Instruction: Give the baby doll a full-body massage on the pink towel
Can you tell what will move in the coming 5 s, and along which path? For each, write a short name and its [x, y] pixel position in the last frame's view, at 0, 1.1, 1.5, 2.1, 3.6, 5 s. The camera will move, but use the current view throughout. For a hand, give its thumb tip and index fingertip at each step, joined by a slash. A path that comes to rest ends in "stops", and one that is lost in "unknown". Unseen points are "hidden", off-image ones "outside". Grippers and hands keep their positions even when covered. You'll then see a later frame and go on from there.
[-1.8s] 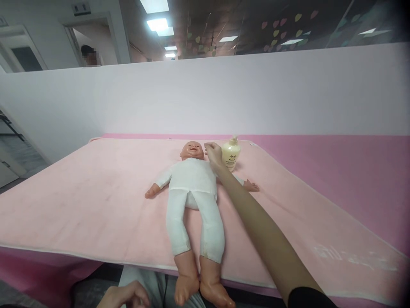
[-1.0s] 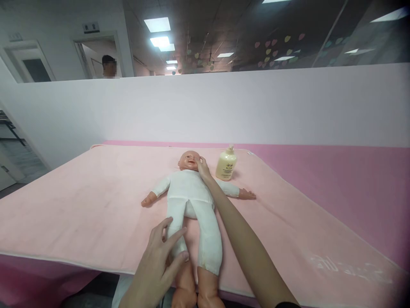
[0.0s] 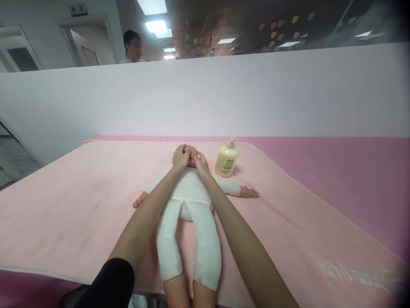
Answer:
left hand: [188, 150]/[187, 145] [186, 150]/[185, 145] [185, 150]/[187, 146] [181, 150]/[185, 146] [189, 168]/[181, 150] [188, 166]/[182, 150]
right hand: [192, 154]/[195, 152] [192, 149]/[190, 145] [192, 149]/[193, 146] [194, 150]/[193, 147] [188, 167]/[198, 152] [192, 164]/[197, 153]

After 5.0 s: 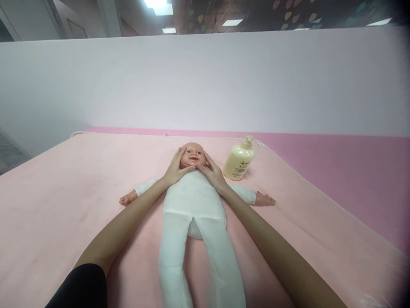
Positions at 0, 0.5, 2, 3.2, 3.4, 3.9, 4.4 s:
left hand: [194, 167]/[186, 147] [194, 167]/[186, 147] [192, 165]/[186, 148] [184, 164]/[181, 155] [176, 169]/[181, 166] [175, 158]/[181, 157] [235, 130]/[257, 145]
right hand: [199, 165]/[203, 150] [196, 166]/[204, 151] [198, 165]/[205, 152] [213, 168]/[206, 171] [212, 171]/[205, 174] [242, 159]/[231, 159] [243, 146]/[238, 134]

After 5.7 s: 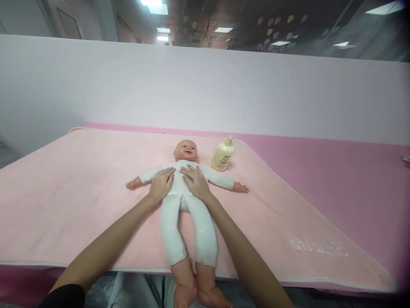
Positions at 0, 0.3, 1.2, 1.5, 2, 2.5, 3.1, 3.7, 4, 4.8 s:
left hand: [173, 175]/[178, 170] [183, 190]/[190, 186] [174, 176]/[176, 169] [183, 186]/[191, 184] [185, 181]/[190, 172] [165, 176]/[172, 166] [187, 183]/[192, 175] [184, 186]/[189, 187] [191, 186]/[197, 180] [182, 174]/[177, 163]
right hand: [184, 177]/[178, 173] [196, 170]/[195, 165] [186, 178]/[181, 173] [190, 175]/[186, 170] [196, 175]/[193, 165] [185, 182]/[177, 181] [202, 172]/[199, 166] [190, 173]/[187, 166] [200, 167]/[196, 166] [194, 170]/[199, 164]

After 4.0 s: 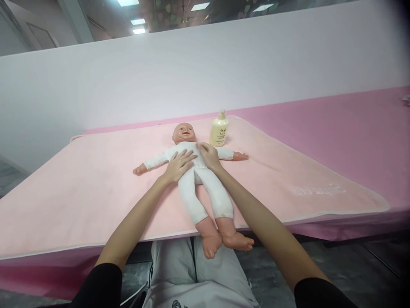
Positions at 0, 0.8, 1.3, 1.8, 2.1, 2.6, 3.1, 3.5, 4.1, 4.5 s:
left hand: [193, 163]/[198, 157] [183, 155]/[176, 148] [168, 158]/[165, 152] [148, 154]/[147, 159] [137, 156]/[136, 153] [158, 153]/[140, 151] [168, 153]/[155, 141] [170, 158]/[174, 144] [168, 157]/[160, 141] [160, 156]/[146, 143]
right hand: [198, 144]/[195, 146] [194, 150]/[197, 144] [210, 150]/[214, 149] [232, 148]/[232, 150] [240, 148]/[252, 146] [226, 145]/[228, 145] [221, 144]/[241, 136] [208, 152]/[203, 136] [209, 151]/[211, 136] [223, 145]/[239, 136]

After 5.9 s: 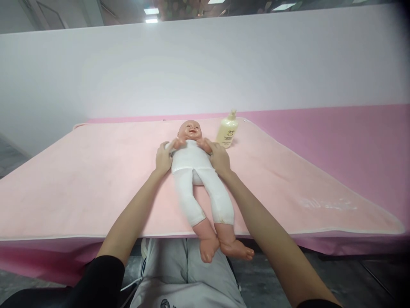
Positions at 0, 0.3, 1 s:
right hand: [211, 150]/[208, 137] [208, 151]/[205, 140] [222, 148]/[235, 135]

